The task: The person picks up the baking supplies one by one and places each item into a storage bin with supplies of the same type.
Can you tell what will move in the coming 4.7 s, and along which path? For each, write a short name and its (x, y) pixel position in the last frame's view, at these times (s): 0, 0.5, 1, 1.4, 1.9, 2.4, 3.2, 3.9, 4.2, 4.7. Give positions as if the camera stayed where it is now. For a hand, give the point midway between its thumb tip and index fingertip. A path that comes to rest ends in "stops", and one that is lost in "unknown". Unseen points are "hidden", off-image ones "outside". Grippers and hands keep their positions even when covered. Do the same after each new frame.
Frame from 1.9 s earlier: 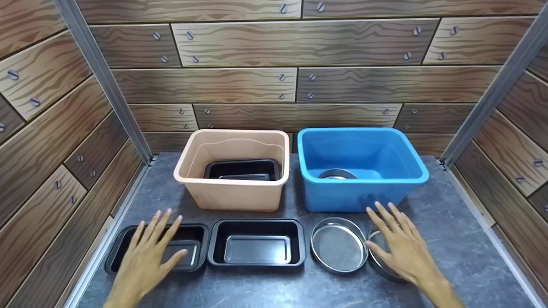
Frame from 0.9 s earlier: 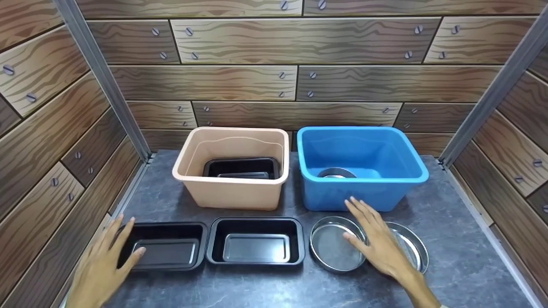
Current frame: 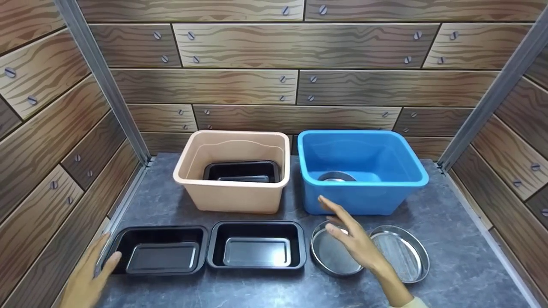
black rectangular loaf pan: (158, 250) (158, 250) (158, 250) (158, 250) (158, 250) (157, 251) (158, 251) (157, 250) (152, 251) (147, 243)
left hand: (127, 242) (113, 248) (109, 254) (121, 258) (127, 261) (134, 257) (135, 255) (133, 257) (125, 257) (112, 252)
right hand: (330, 213) (317, 203) (307, 197) (302, 190) (295, 182) (294, 180) (289, 176) stops

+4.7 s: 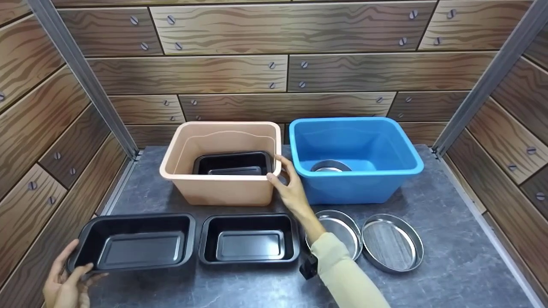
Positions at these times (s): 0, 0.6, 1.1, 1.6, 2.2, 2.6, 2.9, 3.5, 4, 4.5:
black rectangular loaf pan: (134, 242) (134, 219) (153, 189) (171, 168) (191, 160) (204, 154) (212, 154) (227, 156) (227, 159) (226, 161)
left hand: (99, 252) (95, 233) (114, 207) (138, 184) (160, 173) (176, 166) (188, 164) (206, 163) stops

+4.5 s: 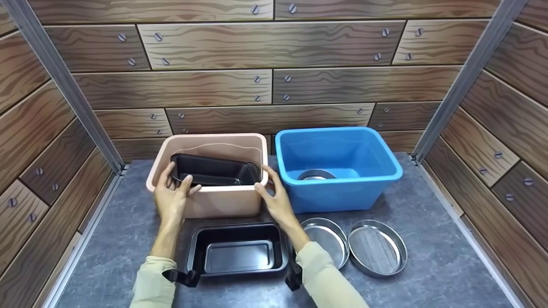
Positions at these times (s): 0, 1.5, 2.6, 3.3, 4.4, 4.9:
left hand: (194, 174) (190, 182) (193, 213) (200, 232) (204, 247) (207, 251)

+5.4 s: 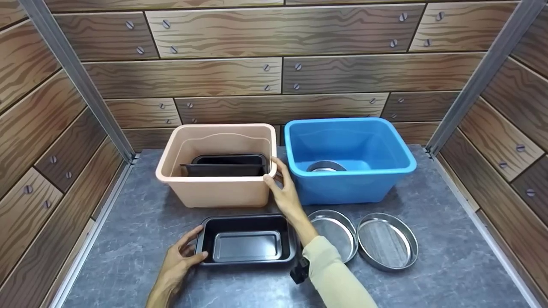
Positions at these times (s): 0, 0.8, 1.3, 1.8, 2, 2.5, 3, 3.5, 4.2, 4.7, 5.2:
black rectangular loaf pan: (246, 240) (245, 238) (243, 238) (237, 237) (233, 236) (228, 233) (221, 226) (210, 222) (196, 198) (192, 177) (193, 166)
left hand: (215, 241) (212, 235) (209, 236) (203, 235) (198, 235) (191, 233) (180, 232) (165, 231) (150, 217) (150, 198) (153, 186)

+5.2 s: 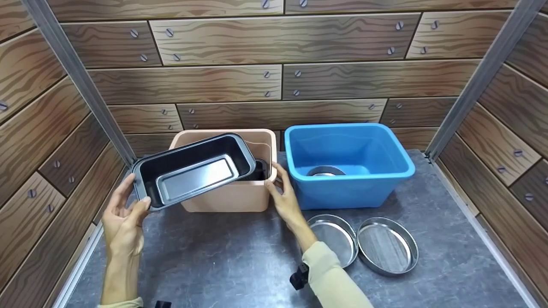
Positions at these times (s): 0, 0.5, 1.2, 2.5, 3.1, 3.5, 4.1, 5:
black rectangular loaf pan: (194, 170) (201, 165) (201, 158) (215, 154) (218, 157) (228, 171) stops
left hand: (154, 190) (167, 182) (171, 173) (189, 168) (191, 170) (191, 171) (196, 174) (223, 176)

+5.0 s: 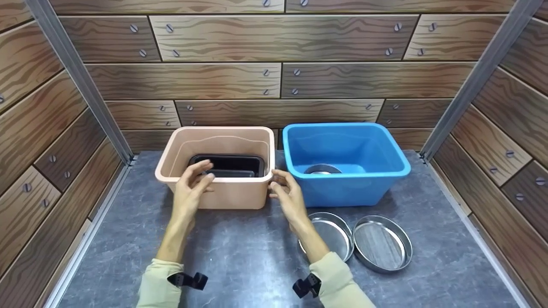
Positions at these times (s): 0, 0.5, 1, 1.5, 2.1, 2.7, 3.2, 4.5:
left hand: (221, 172) (250, 176) (282, 181) (304, 185) (304, 180) (307, 177) (306, 172) (305, 170)
right hand: (280, 181) (290, 183) (315, 182) (340, 191) (387, 202) (423, 227) (425, 238) (405, 248)

